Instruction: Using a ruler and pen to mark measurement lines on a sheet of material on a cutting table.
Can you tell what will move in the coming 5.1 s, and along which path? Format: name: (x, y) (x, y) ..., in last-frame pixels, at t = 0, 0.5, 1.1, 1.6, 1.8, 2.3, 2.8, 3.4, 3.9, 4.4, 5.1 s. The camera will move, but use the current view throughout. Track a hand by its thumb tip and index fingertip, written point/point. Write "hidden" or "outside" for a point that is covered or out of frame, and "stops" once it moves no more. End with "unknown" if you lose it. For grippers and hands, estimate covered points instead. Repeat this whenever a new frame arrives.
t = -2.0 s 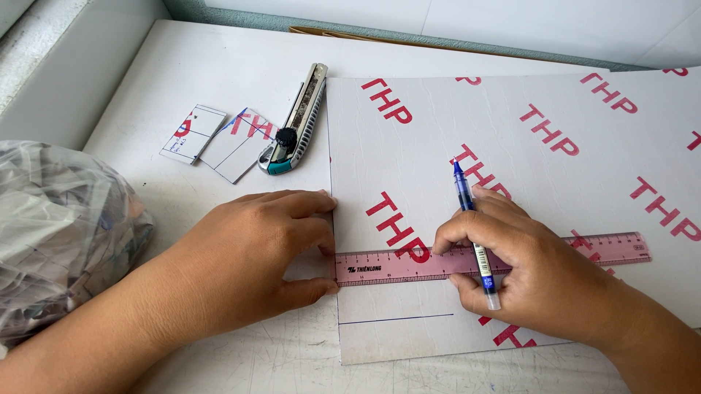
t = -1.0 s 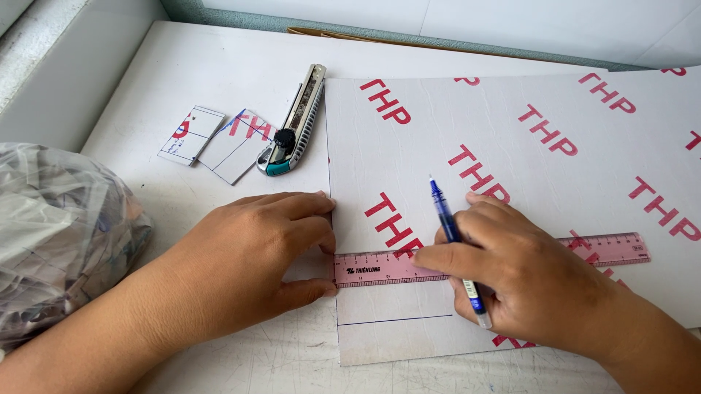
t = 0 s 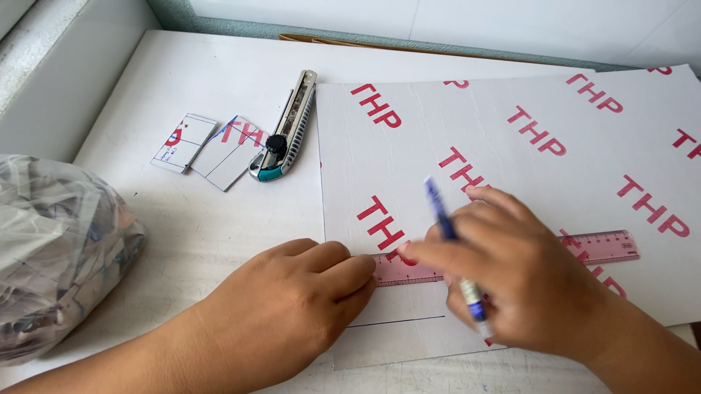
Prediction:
blue pen: (457, 257) (532, 212) (502, 210) (497, 211) (497, 212) (500, 210) (501, 205) (386, 207) (380, 219) (380, 220) (458, 201)
left hand: (361, 287)/(354, 284) (360, 286)/(360, 281) (350, 280)/(362, 277) (349, 282)/(367, 273) (347, 282)/(369, 271) (365, 289)/(355, 291) (421, 353)/(415, 273) (413, 332)/(403, 282) (410, 328)/(400, 282) (412, 330)/(401, 285) (405, 322)/(413, 279)
right hand: (459, 272)/(415, 251) (461, 226)/(459, 223) (451, 223)/(460, 244) (447, 226)/(454, 244) (446, 227)/(455, 244) (448, 223)/(457, 243) (452, 218)/(461, 238) (359, 225)/(352, 232) (349, 233)/(349, 239) (352, 235)/(352, 242) (434, 225)/(433, 235)

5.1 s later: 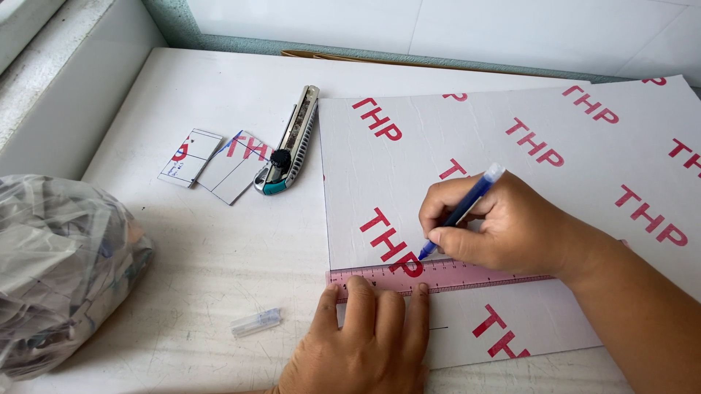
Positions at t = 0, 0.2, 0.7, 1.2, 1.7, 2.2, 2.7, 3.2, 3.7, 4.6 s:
blue pen: (461, 212) (460, 207) (463, 204) (464, 202) (466, 200) (384, 234) (382, 237) (435, 219) (457, 206) (461, 202)
left hand: (411, 332)/(418, 289) (413, 334)/(418, 290) (415, 335)/(420, 287) (414, 332)/(418, 288) (413, 332)/(416, 284) (405, 320)/(407, 282) (404, 323)/(405, 282) (410, 328)/(406, 281) (413, 327)/(411, 280) (413, 328)/(414, 282)
right hand: (437, 235)/(437, 246) (442, 230)/(439, 240) (447, 226)/(446, 237) (447, 227)/(447, 236) (447, 219)/(448, 231) (355, 251)/(356, 257) (351, 255)/(354, 260) (408, 239)/(413, 247) (438, 229)/(439, 240) (442, 227)/(444, 238)

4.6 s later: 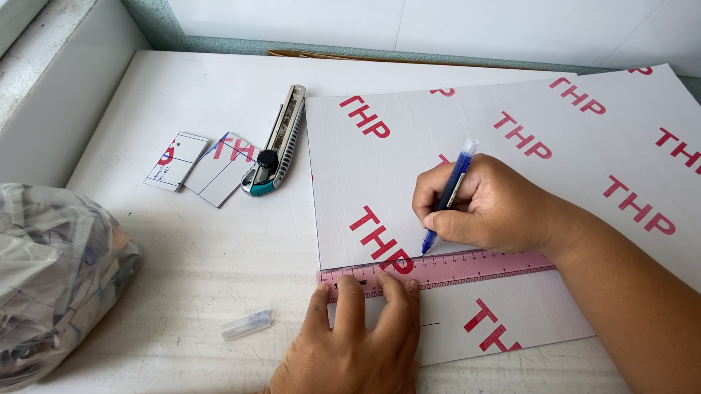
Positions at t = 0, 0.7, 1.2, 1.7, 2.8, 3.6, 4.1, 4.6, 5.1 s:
pink plastic ruler: (472, 266) (476, 270) (477, 270) (473, 268) (474, 255) (464, 237) stops
blue pen: (449, 197) (467, 248) (471, 248) (487, 241) (483, 227) (475, 220) (472, 223) stops
left hand: (403, 324)/(404, 278) (404, 350)/(405, 286) (336, 310)/(342, 295) (323, 306)/(315, 266) (317, 284)/(303, 260) (315, 269)/(307, 247) (318, 272)/(306, 254) stops
right hand: (431, 223)/(434, 233) (445, 290)/(433, 262) (450, 291)/(441, 269) (463, 290)/(449, 261) (459, 273)/(460, 253) (444, 255)/(450, 239) (440, 257)/(444, 239) stops

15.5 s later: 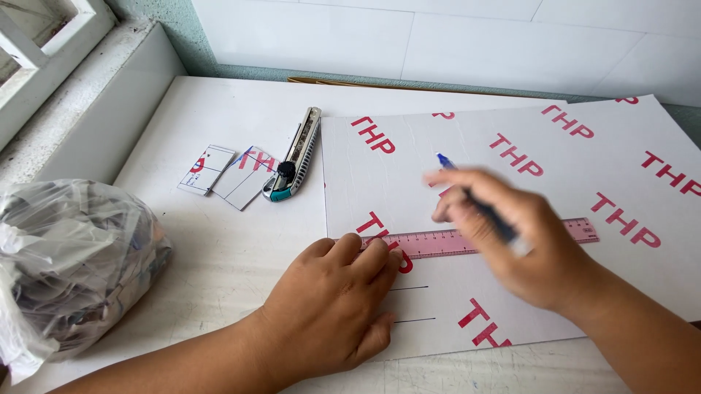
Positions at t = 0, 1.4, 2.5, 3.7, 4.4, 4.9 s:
blue pen: (482, 204) (465, 189) (465, 190) (466, 197) (468, 190) (414, 191)
left hand: (390, 319)/(390, 259) (371, 289)/(392, 255) (372, 289)/(394, 253) (382, 259)/(385, 246) (383, 261)/(396, 247) (379, 297)/(391, 258)
right hand: (457, 213)/(429, 187) (427, 207)/(439, 220) (427, 207)/(438, 221) (425, 213)/(437, 227) (430, 208)/(440, 222) (387, 208)/(381, 206)

